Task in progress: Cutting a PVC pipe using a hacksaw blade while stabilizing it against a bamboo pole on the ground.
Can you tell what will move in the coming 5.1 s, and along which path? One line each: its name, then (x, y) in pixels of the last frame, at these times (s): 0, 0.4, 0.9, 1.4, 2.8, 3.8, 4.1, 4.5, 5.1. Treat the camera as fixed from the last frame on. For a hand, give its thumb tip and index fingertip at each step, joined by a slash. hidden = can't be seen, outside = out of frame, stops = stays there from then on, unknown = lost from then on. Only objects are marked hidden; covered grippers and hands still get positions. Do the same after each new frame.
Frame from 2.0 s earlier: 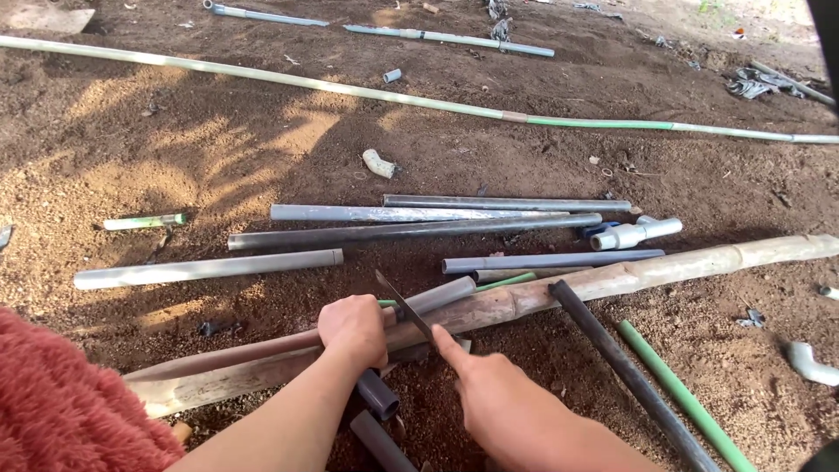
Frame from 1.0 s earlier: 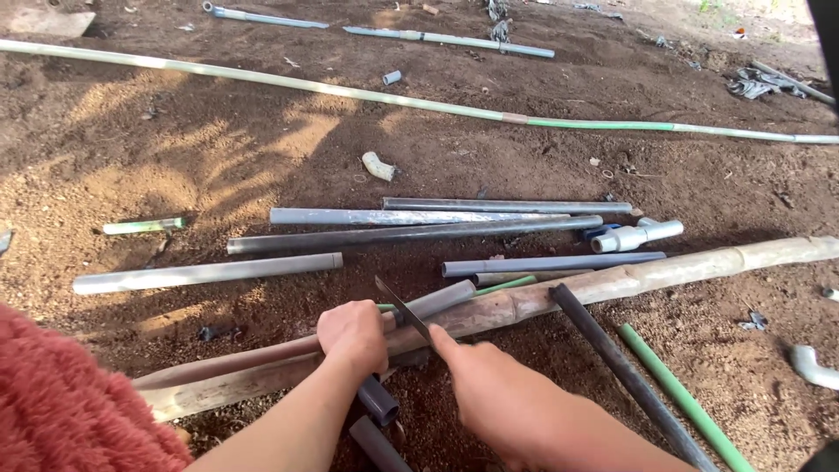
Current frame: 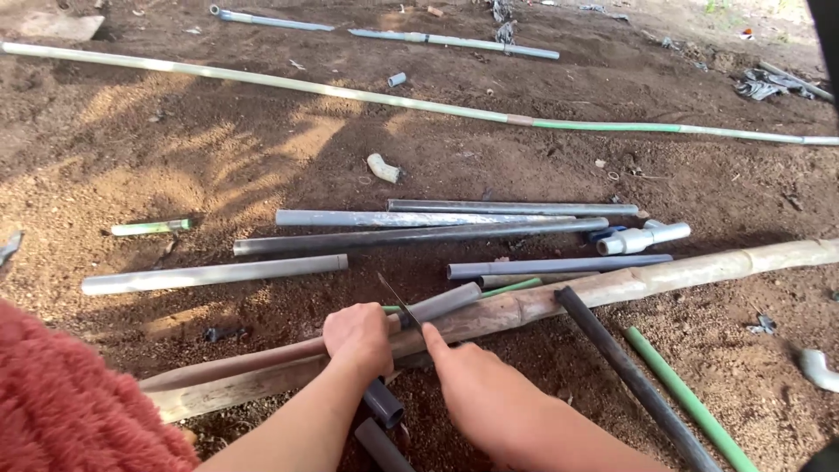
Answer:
right hand: (466, 383)/(428, 325) (497, 418)/(445, 339) (498, 414)/(445, 337) (494, 420)/(439, 340) (500, 420)/(437, 339) (485, 392)/(444, 340) (471, 392)/(428, 323) (472, 386)/(425, 315) (478, 378)/(431, 311)

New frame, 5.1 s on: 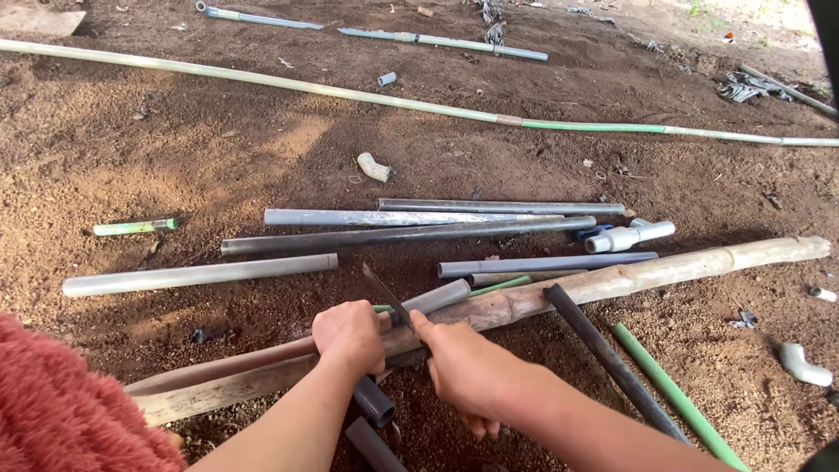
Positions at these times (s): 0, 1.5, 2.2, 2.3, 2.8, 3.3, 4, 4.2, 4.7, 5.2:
hacksaw blade: (392, 298) (393, 303) (395, 308) (405, 324) (387, 296) (396, 308) (388, 297) (393, 305) (398, 317) (384, 295)
right hand: (467, 375)/(421, 310) (440, 365)/(418, 338) (474, 400)/(420, 329) (462, 407)/(429, 349) (460, 381)/(414, 308) (478, 394)/(430, 325) (429, 342)/(435, 370) (467, 402)/(420, 324) (465, 418)/(417, 338) (450, 356)/(403, 321)

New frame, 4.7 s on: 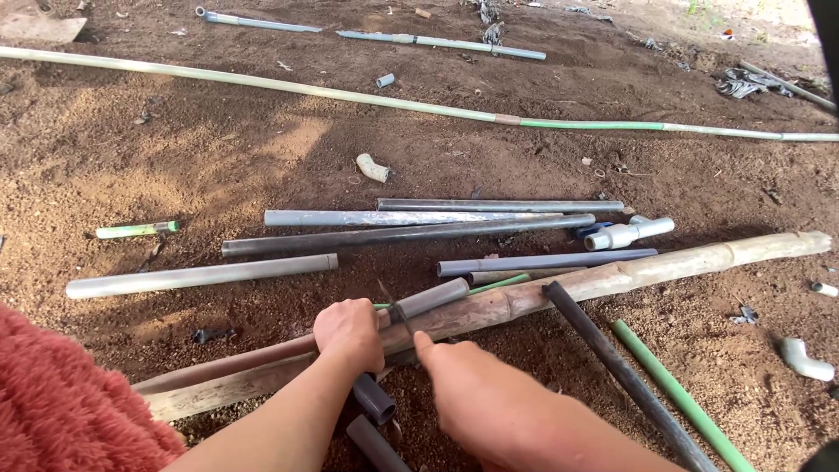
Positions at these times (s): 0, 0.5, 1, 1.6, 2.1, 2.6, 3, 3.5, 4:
hacksaw blade: (399, 311) (384, 290) (399, 305) (401, 314) (406, 319) (387, 298) (395, 306) (408, 321) (399, 312)
right hand: (465, 408)/(418, 332) (450, 349)/(404, 316) (470, 381)/(430, 320) (480, 407)/(432, 338) (477, 397)/(438, 343) (454, 371)/(417, 314) (456, 384)/(430, 324) (492, 409)/(444, 347) (473, 401)/(430, 340)

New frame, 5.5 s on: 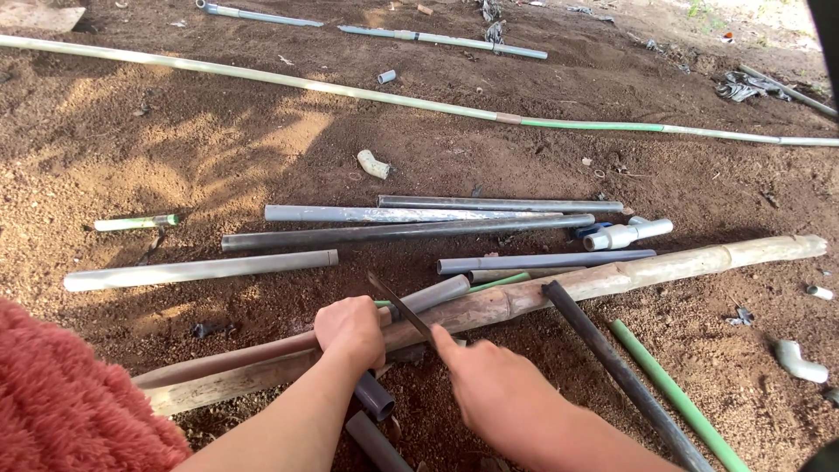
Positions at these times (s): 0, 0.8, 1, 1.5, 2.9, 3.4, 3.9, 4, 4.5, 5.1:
hacksaw blade: (402, 307) (390, 292) (404, 309) (387, 289) (414, 323) (404, 308) (386, 289) (392, 298) (380, 283) (382, 286)
right hand: (472, 380)/(437, 329) (451, 358)/(413, 309) (473, 379)/(436, 332) (448, 359)/(412, 306) (473, 410)/(445, 349) (465, 381)/(433, 330) (443, 358)/(409, 311) (449, 369)/(419, 321) (449, 363)/(405, 305) (453, 358)/(410, 307)

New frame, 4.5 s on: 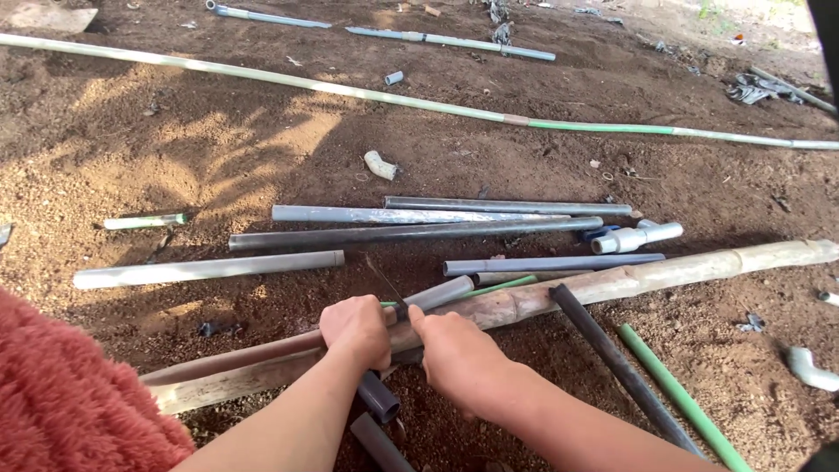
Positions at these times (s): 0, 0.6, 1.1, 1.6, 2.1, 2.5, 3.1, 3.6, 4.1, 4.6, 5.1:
hacksaw blade: (389, 285) (392, 287) (407, 308) (404, 306) (397, 300) (394, 294) (397, 293) (404, 301) (409, 307) stops
right hand: (459, 365)/(415, 307) (463, 360)/(420, 308) (471, 390)/(436, 331) (467, 396)/(430, 335) (466, 372)/(424, 321) (466, 370)/(424, 317) (472, 372)/(429, 313) (469, 380)/(429, 326) (477, 388)/(437, 334) (493, 393)/(446, 343) (486, 389)/(439, 337)

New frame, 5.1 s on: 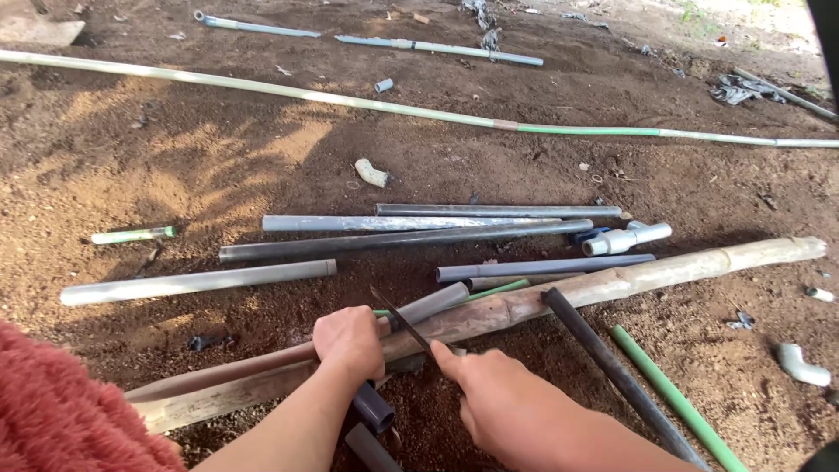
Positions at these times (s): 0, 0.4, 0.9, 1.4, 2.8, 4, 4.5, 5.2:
hacksaw blade: (402, 320) (385, 298) (383, 297) (386, 303) (387, 303) (391, 306) (379, 294) (388, 306)
right hand: (480, 398)/(432, 346) (461, 387)/(413, 324) (459, 380)/(413, 319) (473, 389)/(422, 326) (458, 389)/(416, 325) (464, 400)/(423, 335) (464, 378)/(410, 313) (477, 397)/(419, 328)

